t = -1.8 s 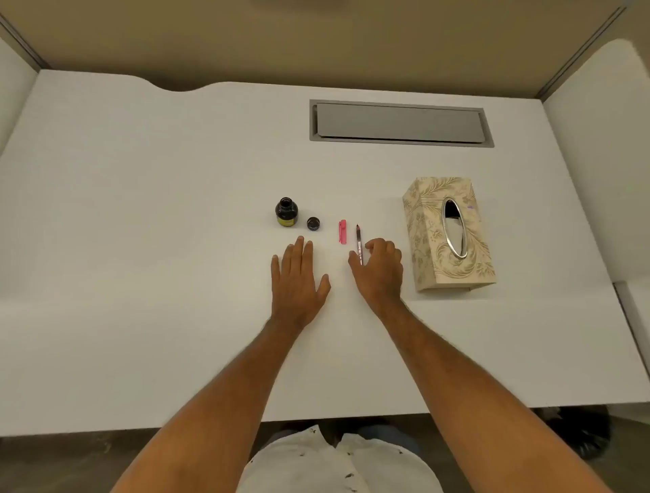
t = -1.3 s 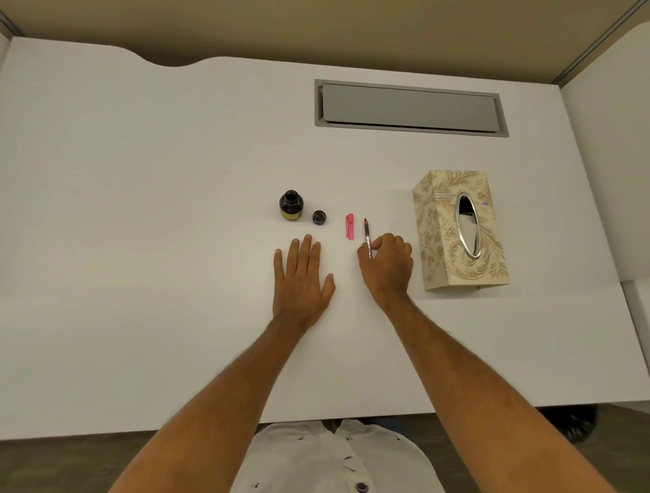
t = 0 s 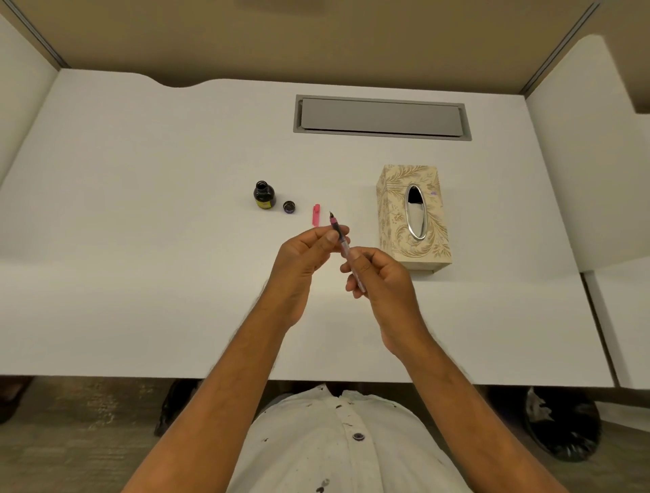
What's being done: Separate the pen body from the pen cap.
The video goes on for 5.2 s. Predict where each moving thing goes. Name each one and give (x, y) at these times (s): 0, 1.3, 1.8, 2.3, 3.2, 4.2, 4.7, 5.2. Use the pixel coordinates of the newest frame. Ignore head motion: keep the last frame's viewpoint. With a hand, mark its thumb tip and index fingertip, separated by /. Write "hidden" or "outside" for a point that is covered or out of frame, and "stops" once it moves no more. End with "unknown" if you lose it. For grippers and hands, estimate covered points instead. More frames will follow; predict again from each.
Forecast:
fountain pen nib section with red-tipped converter: (338, 230) (310, 239) (285, 228) (279, 231) (281, 234) (276, 238) (274, 242) (274, 244)
translucent pen barrel: (355, 271) (324, 261) (300, 252) (301, 259) (294, 258) (294, 272) stops
left hand: (336, 235)/(345, 231) (306, 242)/(315, 238) (284, 234)/(293, 228) (275, 233)/(282, 225) (278, 238)/(287, 231) (272, 241)/(281, 234) (270, 245)/(279, 237) (268, 247)/(278, 239)
right hand: (354, 251)/(344, 254) (320, 265)/(323, 266) (307, 253)/(290, 273) (291, 258)/(293, 262) (297, 258)/(296, 267) (301, 262)/(280, 285) (286, 269)/(290, 271) (289, 278)/(291, 278)

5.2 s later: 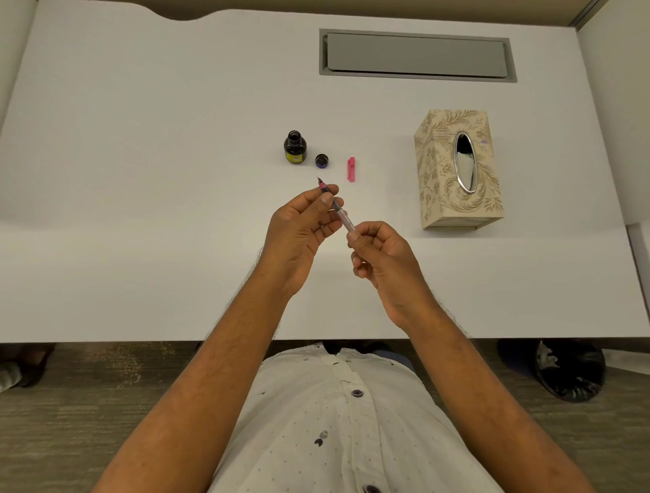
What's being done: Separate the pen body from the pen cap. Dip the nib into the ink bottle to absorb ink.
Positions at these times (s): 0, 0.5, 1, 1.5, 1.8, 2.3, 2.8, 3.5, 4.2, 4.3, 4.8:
fountain pen nib section with red-tipped converter: (332, 198) (330, 198) (327, 189) (321, 180) (321, 181) (322, 190) (319, 195) (318, 198) (323, 196) (323, 195) (318, 184)
translucent pen barrel: (349, 226) (353, 234) (351, 217) (363, 210) (373, 197) (365, 184) (360, 179) stops
left hand: (327, 201)/(334, 193) (325, 200)/(333, 193) (319, 187)/(327, 180) (308, 169)/(313, 165) (307, 170)/(312, 166) (310, 179)/(316, 174) (308, 184)/(313, 179) (306, 188)/(311, 183) (311, 186)/(316, 181) (310, 185)/(316, 179) (305, 175)/(312, 171)
right hand: (350, 235)/(350, 235) (362, 226)/(341, 234) (355, 228)/(354, 227) (368, 227)/(367, 226) (376, 215)/(374, 213) (370, 189)/(367, 194) (365, 189)/(371, 196) (360, 191)/(372, 195) (359, 188)/(371, 195) (363, 187)/(373, 193) (357, 185)/(357, 186)

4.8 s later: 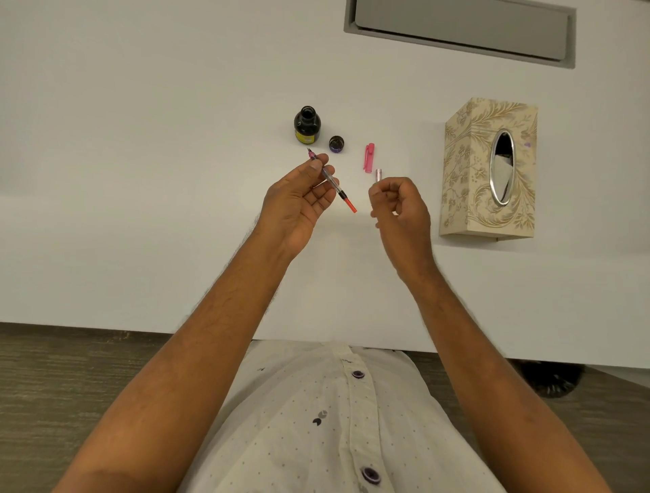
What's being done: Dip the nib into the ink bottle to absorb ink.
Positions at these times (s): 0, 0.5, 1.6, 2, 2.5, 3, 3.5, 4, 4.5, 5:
fountain pen nib section with red-tipped converter: (332, 181) (333, 166) (323, 90) (315, 96) (313, 100) stops
left hand: (318, 169)/(326, 164) (316, 156)/(327, 151) (321, 105)/(315, 91) (316, 105)/(314, 95) (313, 108)/(313, 99) (308, 107)/(310, 102) (307, 111)/(307, 109) stops
right hand: (377, 190)/(377, 189) (346, 185)/(351, 174) (341, 77)/(341, 72) (322, 83)/(326, 78) (320, 91)/(321, 86) (313, 96)/(316, 93) (308, 93)/(318, 100) (311, 94)/(312, 91) (306, 96)/(314, 94) (311, 95)/(317, 98)

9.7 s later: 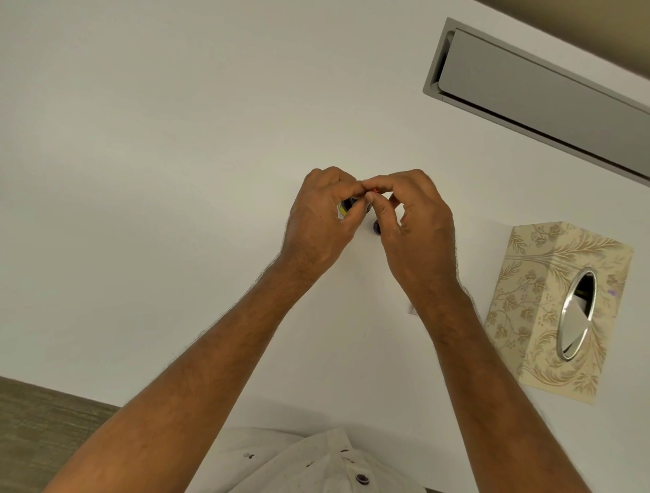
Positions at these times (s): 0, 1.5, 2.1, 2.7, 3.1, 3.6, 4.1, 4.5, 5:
fountain pen nib section with red-tipped converter: (369, 192) (367, 193) (373, 191) (375, 191) (370, 192) (370, 193) (372, 194) (375, 195) (390, 202)
left hand: (363, 195)/(366, 191) (362, 197)/(365, 189) (362, 198)/(364, 193) (363, 197)/(368, 190) (362, 196)/(368, 188) (363, 196)/(368, 187) (368, 197)/(374, 186) (374, 199)/(376, 185) (383, 206)/(383, 189)
right hand: (376, 191)/(372, 185) (368, 197)/(371, 180) (371, 188)/(382, 194) (375, 190)/(382, 194) (371, 194)/(375, 183) (377, 192)/(374, 188) (384, 194)/(382, 187) (396, 194)/(392, 186) (416, 203)/(414, 193)

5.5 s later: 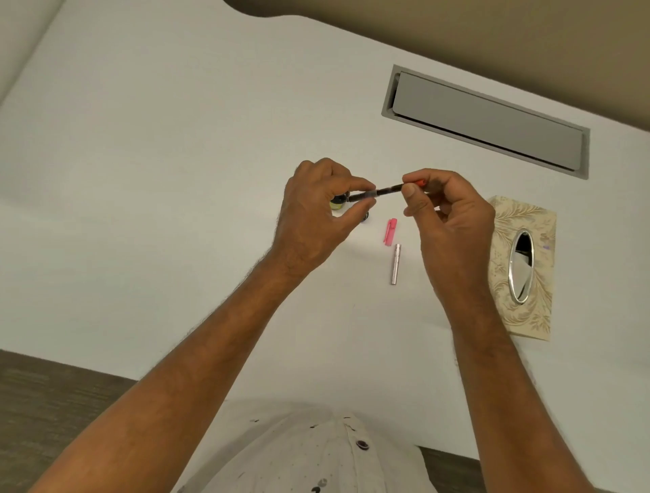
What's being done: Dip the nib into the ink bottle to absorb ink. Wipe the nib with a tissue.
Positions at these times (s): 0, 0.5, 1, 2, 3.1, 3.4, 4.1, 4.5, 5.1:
fountain pen nib section with red-tipped converter: (381, 192) (420, 231) (436, 264) (423, 276) (476, 290) (478, 295) (472, 306) (456, 309) (432, 316)
white tissue: (521, 275) (521, 275) (521, 275) (521, 275) (520, 273) (529, 271) (566, 260) (556, 269) (449, 282)
left hand: (371, 196)/(368, 184) (409, 234)/(411, 225) (434, 263)/(429, 255) (424, 270)/(422, 264) (478, 284)/(479, 280) (480, 290)/(480, 285) (473, 300)/(474, 295) (456, 302)/(456, 295) (434, 311)/(432, 299)
right hand: (413, 186)/(411, 177) (459, 239)/(458, 233) (441, 299)/(441, 294) (446, 320)/(443, 313) (534, 264)/(534, 265) (556, 259)/(555, 260) (629, 255)/(614, 260) (566, 274)/(562, 272) (451, 274)/(443, 267)

